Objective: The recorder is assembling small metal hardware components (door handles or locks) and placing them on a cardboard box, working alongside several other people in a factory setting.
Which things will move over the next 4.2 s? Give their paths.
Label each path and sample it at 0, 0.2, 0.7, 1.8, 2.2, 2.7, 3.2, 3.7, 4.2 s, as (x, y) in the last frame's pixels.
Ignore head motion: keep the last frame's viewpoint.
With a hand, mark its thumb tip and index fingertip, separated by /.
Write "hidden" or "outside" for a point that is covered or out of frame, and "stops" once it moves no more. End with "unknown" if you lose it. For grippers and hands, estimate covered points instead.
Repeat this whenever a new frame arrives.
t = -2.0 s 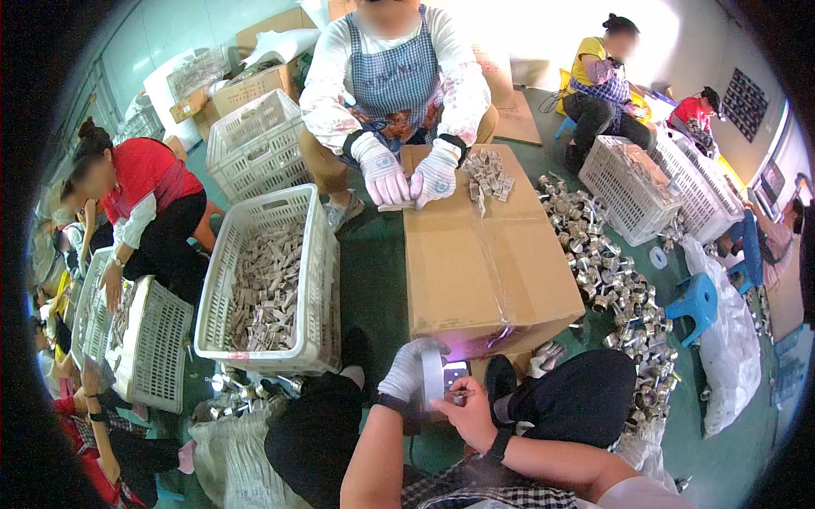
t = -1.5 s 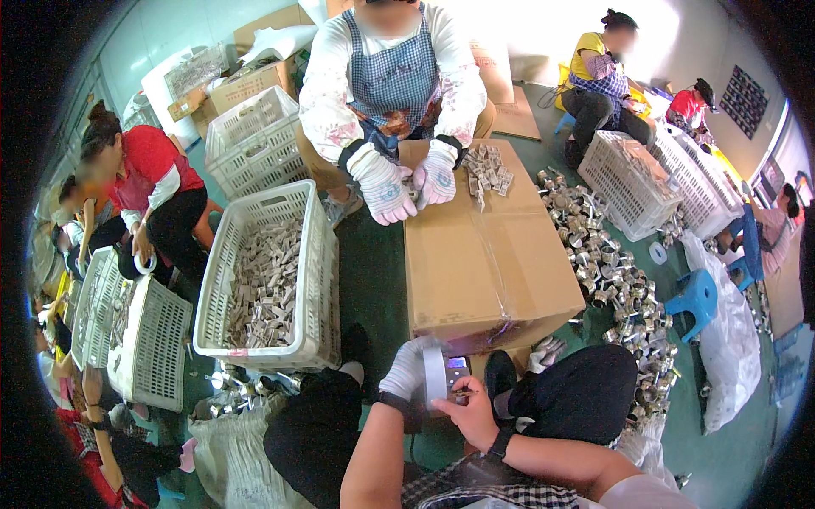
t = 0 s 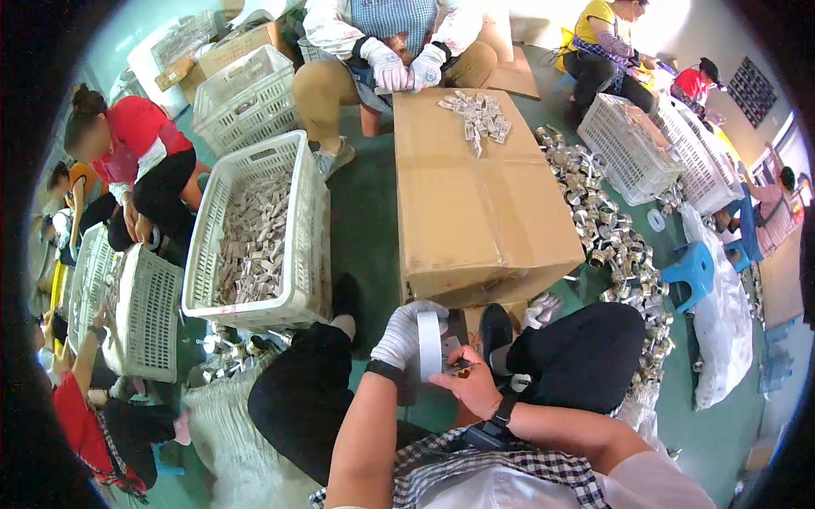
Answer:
roll of clear tape: (430, 346) (428, 345) (428, 342) (428, 325) (430, 330) (437, 338) (445, 342) stops
serrated metal tape cutter: (455, 363) (454, 361) (456, 355) (495, 311) (481, 282) (452, 266) (437, 273) (429, 285) (421, 286)
left hand: (432, 315)/(439, 313) (432, 316)/(438, 314) (432, 313)/(439, 305) (431, 302)/(436, 295) (441, 310)/(439, 298) (443, 320)/(444, 304) (447, 323)/(453, 310) stops
right hand: (434, 384)/(451, 369) (432, 379)/(450, 366) (433, 372)/(450, 362) (480, 325)/(491, 312) (480, 294)/(487, 272) (461, 281)/(451, 256) (454, 284)/(439, 265) (452, 296)/(432, 288) (453, 300)/(426, 288)

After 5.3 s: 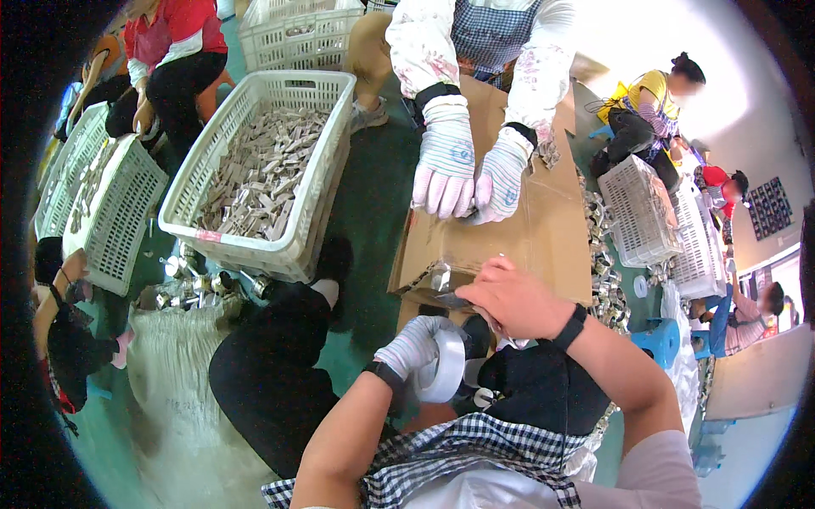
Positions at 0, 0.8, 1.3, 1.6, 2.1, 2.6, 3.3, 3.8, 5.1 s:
roll of clear tape: (442, 366) (458, 312) (473, 358) (464, 362) (475, 380) (466, 406) (469, 398) (453, 373) (511, 326)
serrated metal tape cutter: (452, 299) (574, 207) (556, 252) (530, 274) (531, 304) (563, 292) (587, 233) (524, 270) (569, 229)
left hand: (447, 356)/(459, 343) (480, 257)/(492, 266) (480, 342)/(510, 332) (452, 353)/(501, 327) (502, 361)/(517, 334) (497, 404)/(524, 383) (501, 392)/(503, 397) (475, 368)/(495, 355) (526, 326)/(523, 311)
right hand: (488, 316)/(466, 299) (563, 217)/(576, 207) (532, 295)/(549, 262) (513, 306)/(527, 285) (523, 338)/(541, 309) (550, 324)/(557, 294) (571, 254)/(581, 236) (516, 304)/(513, 280) (571, 242)/(548, 241)

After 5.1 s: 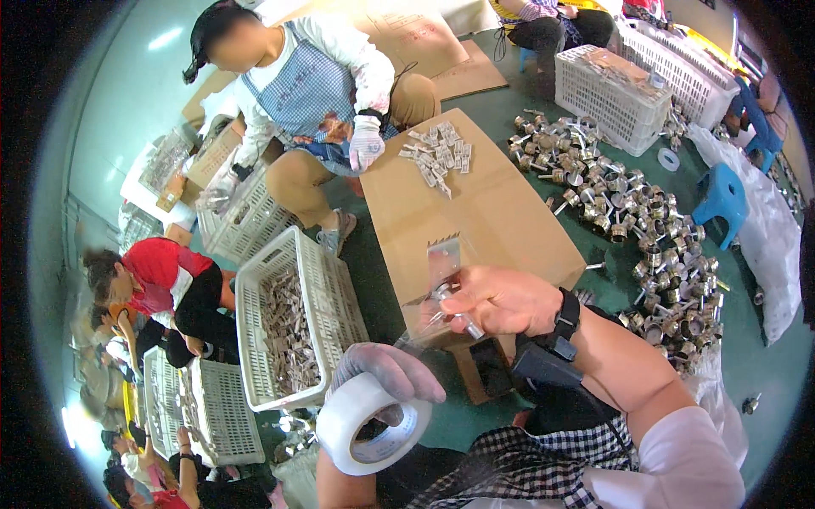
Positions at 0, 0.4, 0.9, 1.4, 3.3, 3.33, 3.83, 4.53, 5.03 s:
roll of clear tape: (373, 425) (311, 323) (340, 252) (354, 244) (408, 213) (408, 214) (433, 309) (457, 348) (447, 371)
serrated metal tape cutter: (444, 280) (512, 222) (392, 360) (373, 308) (406, 218) (406, 219) (445, 327) (471, 366) (468, 380)
left hand: (383, 421)/(400, 401) (305, 294)/(324, 274) (339, 230)/(345, 216) (349, 223)/(351, 210) (404, 197)/(404, 187) (404, 196)/(404, 187) (421, 281)/(433, 280) (439, 327)/(443, 308) (429, 339)/(445, 333)
right hand: (445, 298)/(437, 302) (488, 251)/(490, 233) (401, 396)/(390, 360) (380, 348)/(372, 311) (394, 237)/(398, 204) (396, 234)/(400, 203) (443, 357)/(455, 337) (456, 393)/(476, 379) (451, 408)/(471, 394)

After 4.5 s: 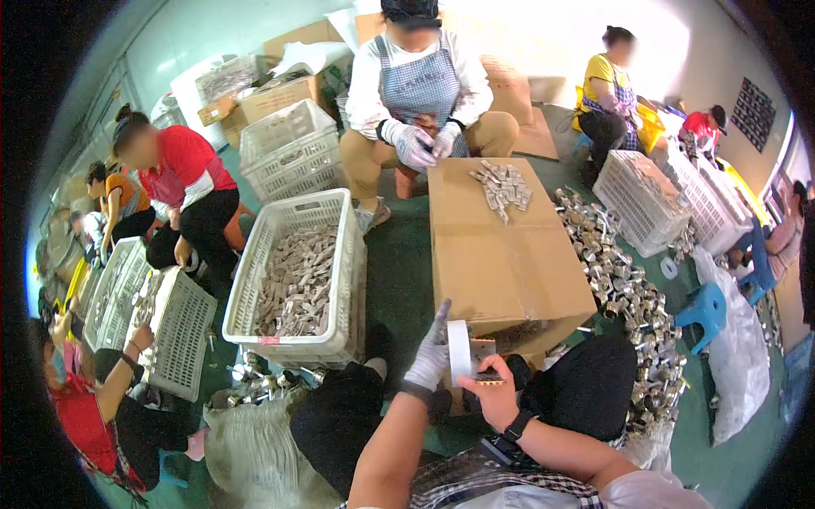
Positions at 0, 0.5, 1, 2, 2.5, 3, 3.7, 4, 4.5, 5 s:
roll of clear tape: (460, 352) (453, 365) (456, 367) stops
serrated metal tape cutter: (484, 363) (480, 373) (481, 374) (566, 276) (533, 287) (544, 280) stops
left hand: (454, 326)/(459, 314) (449, 329)/(462, 331) (457, 340)/(466, 341) (469, 354)/(471, 343) (461, 345)/(468, 345) (461, 342)/(467, 344) (459, 342)/(466, 343) (459, 342)/(466, 341) (466, 354)/(466, 342) (471, 355)/(471, 345)
right hand: (463, 383)/(482, 377) (456, 395)/(478, 387) (459, 399)/(481, 392) (558, 297)/(566, 282) (530, 315)/(537, 295) (537, 306)/(544, 289) stops

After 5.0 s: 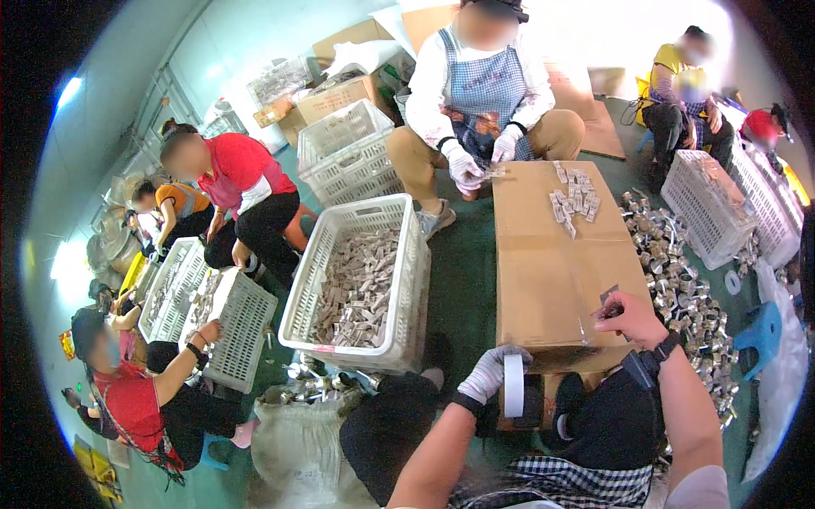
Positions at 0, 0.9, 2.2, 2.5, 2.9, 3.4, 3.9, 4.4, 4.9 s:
serrated metal tape cutter: (607, 305) (605, 305) (603, 304) (685, 239) (623, 257) (706, 222) (671, 256) (692, 244) (676, 251)
right hand: (603, 329)/(607, 315) (595, 334)/(601, 320) (595, 335)/(603, 317) (655, 267)/(675, 252) (617, 266)/(633, 258) (671, 223)/(684, 220) (652, 258)/(665, 248) (679, 241)/(687, 240) (666, 248)/(672, 244)

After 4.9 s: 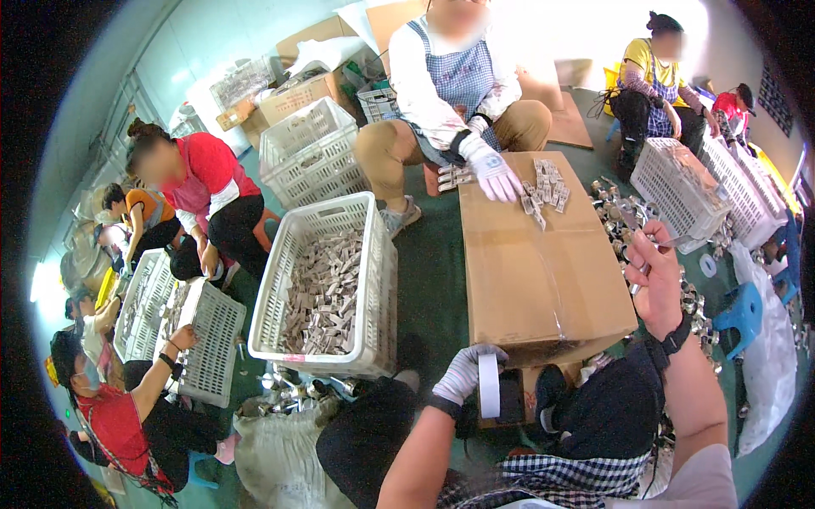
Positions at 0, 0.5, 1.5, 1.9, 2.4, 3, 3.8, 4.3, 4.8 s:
serrated metal tape cutter: (652, 239) (641, 245) (571, 293) (624, 282) (708, 262) (587, 296) (613, 290) (647, 190) (648, 213)
left hand: (499, 371)/(502, 363) (497, 369)/(500, 360) (498, 372)/(499, 359) (502, 373)/(503, 360) (502, 377)/(504, 365) (503, 373)/(503, 361) (498, 348)/(505, 347) (498, 352)/(504, 350) (507, 359)/(510, 356)
right hand: (642, 236)/(647, 232) (629, 241)/(632, 241) (569, 299)/(580, 300) (650, 259)/(652, 261) (691, 271)/(690, 256) (576, 310)/(593, 298) (601, 299)/(610, 288) (649, 181)/(647, 190) (637, 230)/(638, 220)

